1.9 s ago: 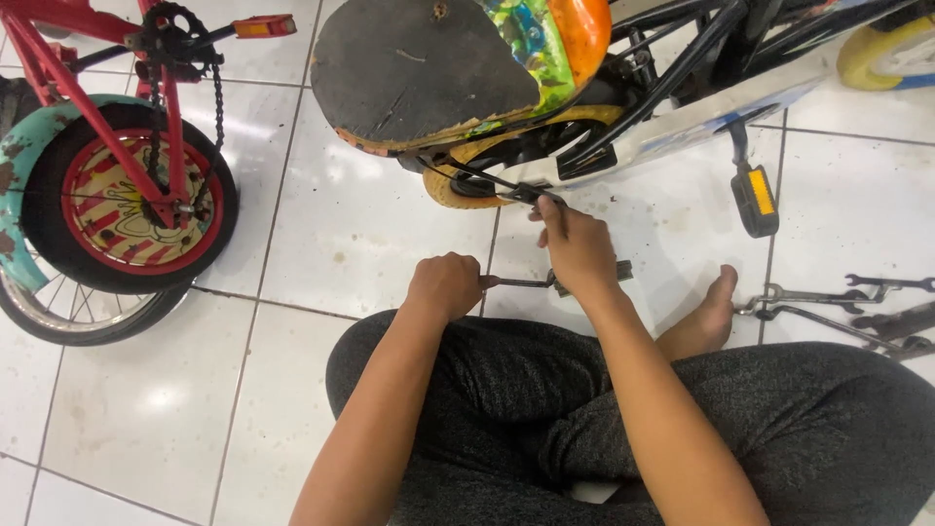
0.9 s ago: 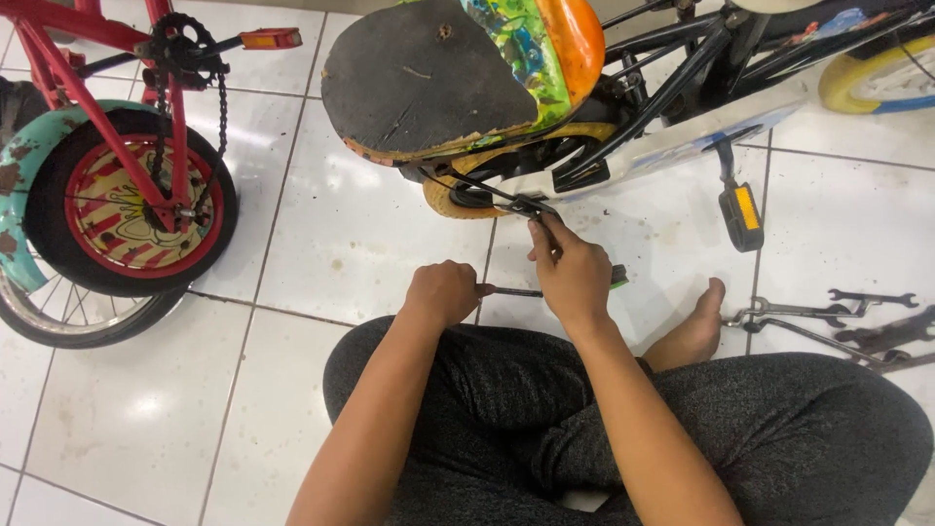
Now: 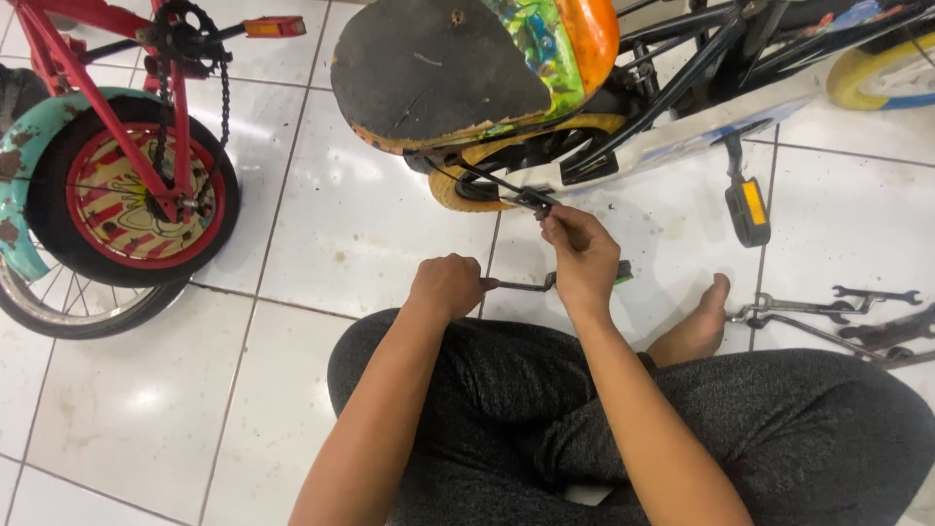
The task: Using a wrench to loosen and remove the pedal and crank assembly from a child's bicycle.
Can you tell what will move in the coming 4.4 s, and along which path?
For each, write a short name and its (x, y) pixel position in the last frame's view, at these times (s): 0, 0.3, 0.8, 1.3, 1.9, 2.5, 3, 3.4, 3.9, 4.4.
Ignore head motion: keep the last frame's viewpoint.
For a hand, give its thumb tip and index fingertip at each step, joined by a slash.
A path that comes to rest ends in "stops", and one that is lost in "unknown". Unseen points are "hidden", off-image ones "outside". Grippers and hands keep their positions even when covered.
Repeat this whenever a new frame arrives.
long offset ring wrench: (500, 283) (499, 282) (500, 282) (500, 281) (501, 280) (467, 268) (509, 274) (498, 272) (547, 306) (576, 328)
left hand: (489, 283)/(467, 287) (491, 282)/(467, 286) (492, 281)/(467, 286) (494, 280)/(467, 285) (491, 280)/(468, 284) (463, 273)/(439, 272) (490, 280)/(466, 286) (478, 278)/(452, 286) (533, 322)/(511, 304) (264, 357)/(280, 354)
right hand: (548, 220)/(552, 210) (550, 219)/(550, 206) (553, 218)/(563, 203) (535, 220)/(546, 208) (566, 231)/(554, 215) (588, 269)/(578, 261) (559, 284)/(574, 252) (588, 259)/(569, 250) (561, 308)/(590, 304) (587, 336)/(625, 331)

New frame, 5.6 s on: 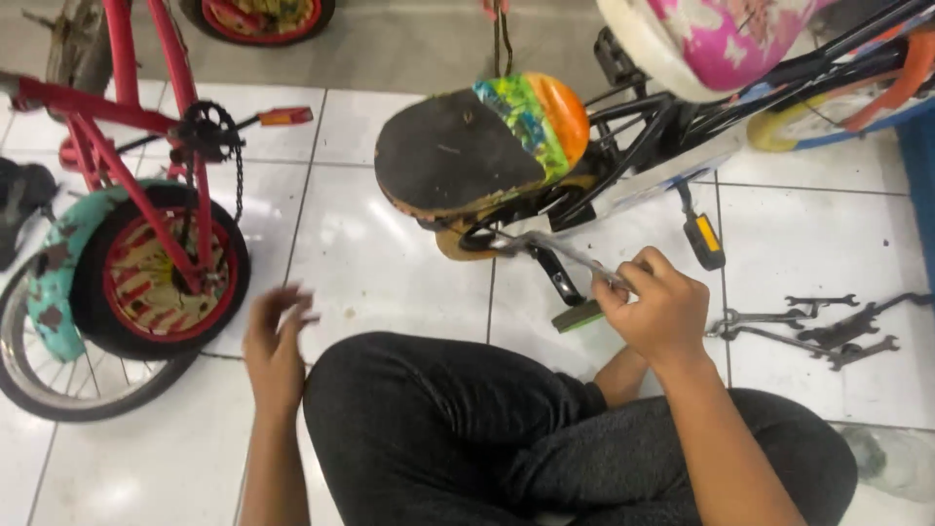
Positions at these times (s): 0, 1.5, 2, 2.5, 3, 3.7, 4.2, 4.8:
long offset ring wrench: (596, 267) (600, 186) (527, 272) (511, 272) (571, 283) (734, 305) (791, 359) (807, 401)
green training wheel with black bracket: (571, 297) (571, 297) (538, 258) (529, 295) (568, 313) (675, 340) (754, 363) (747, 366)
left hand: (302, 308)/(295, 287) (490, 194)/(469, 179) (494, 210)/(439, 171) (492, 224)/(449, 173) (498, 232)/(437, 170) (612, 349)/(631, 324) (677, 352)/(702, 363) (694, 364)/(703, 373)
right hand: (597, 271)/(625, 305) (596, 182)/(612, 177) (544, 271)/(542, 232) (519, 269)/(528, 239) (569, 280)/(593, 275) (702, 298)/(692, 312) (770, 353)/(744, 381) (796, 406)/(786, 415)

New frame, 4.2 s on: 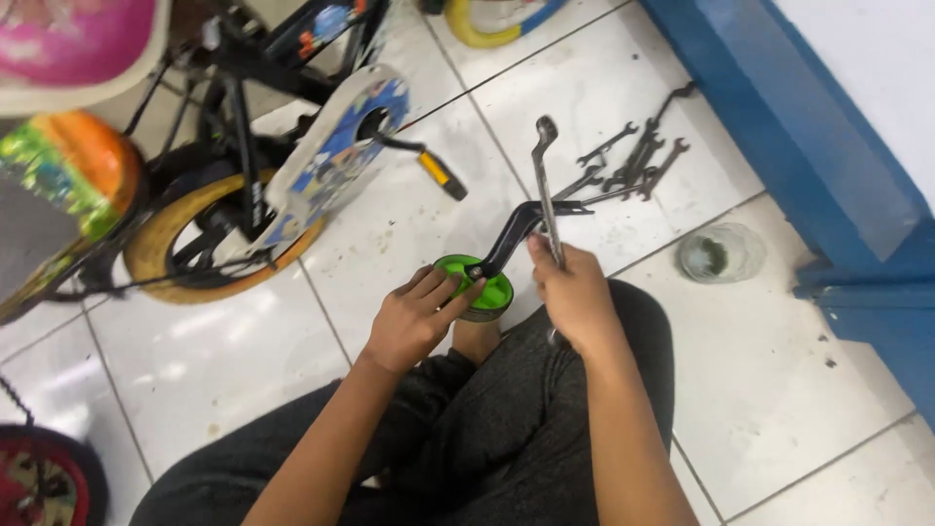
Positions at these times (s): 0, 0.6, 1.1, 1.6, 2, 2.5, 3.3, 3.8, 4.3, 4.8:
long offset ring wrench: (551, 226) (636, 238) (617, 255) (625, 248) (619, 229) stops
green training wheel with black bracket: (492, 264) (523, 260) (517, 263) (511, 262) (507, 263) (508, 259) (505, 261) (512, 258) (494, 260) (339, 310)
left hand: (457, 289)/(481, 285) (496, 282)/(516, 282) (489, 288)/(503, 291) (482, 283)/(502, 285) (479, 283)/(501, 283) (484, 282)/(501, 283) (486, 298)/(495, 279) (491, 277)/(506, 278) (471, 283)/(487, 282) (303, 348)/(315, 340)
right hand: (530, 234)/(527, 275) (626, 250)/(635, 259) (614, 268)/(627, 268) (643, 272)/(640, 252) (665, 263)/(671, 245) (713, 258)/(729, 251) (719, 256)/(746, 240) (582, 263)/(584, 234) (539, 225)/(528, 204) (394, 263)/(384, 233)

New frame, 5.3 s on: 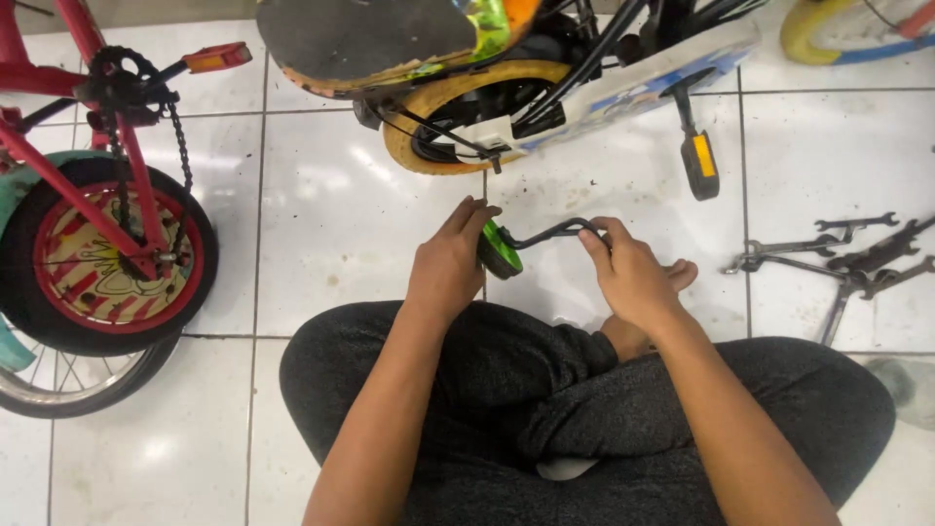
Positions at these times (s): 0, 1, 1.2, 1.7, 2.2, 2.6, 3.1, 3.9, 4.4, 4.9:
green training wheel with black bracket: (516, 245) (521, 231) (513, 247) (511, 249) (527, 245) (668, 263) (918, 285) outside outside outside
left hand: (467, 258)/(497, 214) (446, 243)/(488, 192) (432, 263)/(451, 227) (446, 264)/(436, 229) (512, 271)/(483, 200) (614, 279)/(619, 223) (648, 337)/(666, 318) (647, 336)/(654, 326) (650, 339)/(657, 328) (664, 333)/(676, 320)
right hand: (590, 232)/(597, 231) (600, 222)/(602, 230) (594, 232)/(596, 236) (592, 236)/(592, 241) (619, 235)/(615, 242) (754, 277)/(765, 271) (926, 346)/outside (883, 343)/(933, 348) (884, 333)/outside (784, 362)/(870, 360)

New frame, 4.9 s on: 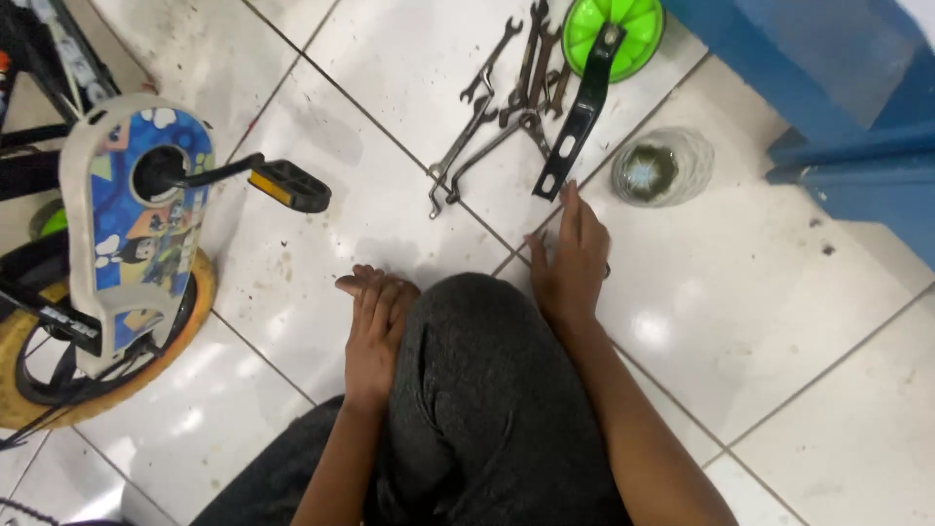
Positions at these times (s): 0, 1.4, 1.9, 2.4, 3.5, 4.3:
long offset ring wrench: (544, 146) (311, 268) (260, 349) (265, 329) (238, 279) (254, 294)
left hand: (417, 315)/(418, 295) (291, 331)/(268, 300) (197, 387)/(211, 364) (181, 392)/(201, 361) (173, 363)/(182, 339) (182, 342)/(156, 344)
right hand: (530, 236)/(574, 180) (295, 273)/(295, 266) (227, 380)/(235, 357) (219, 351)/(247, 348) (203, 306)/(227, 302) (218, 320)/(241, 311)

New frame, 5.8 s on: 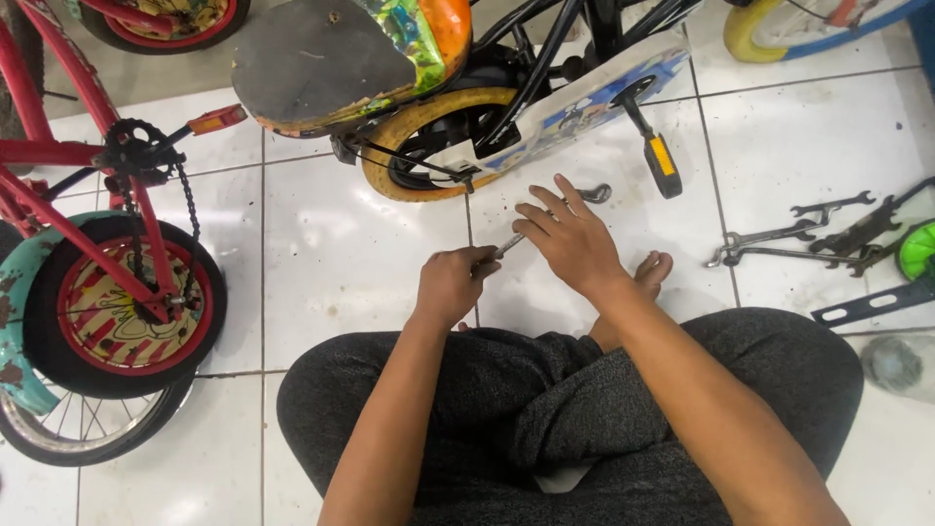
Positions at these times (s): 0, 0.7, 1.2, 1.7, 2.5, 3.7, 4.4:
long offset ring wrench: (526, 234) (515, 238) (544, 222) (544, 166) (521, 193) (517, 198) (543, 171)
left hand: (494, 264)/(494, 252) (493, 286)/(491, 273) (453, 218)/(418, 180) (452, 198)/(422, 180) (447, 185)/(419, 171) (443, 186)/(420, 175) (439, 185)/(418, 181)
right hand: (531, 227)/(520, 221) (547, 199)/(545, 175) (492, 213)/(477, 207) (478, 187)/(476, 192) (478, 197)/(472, 198) (480, 200)/(472, 198) (464, 195)/(475, 192)

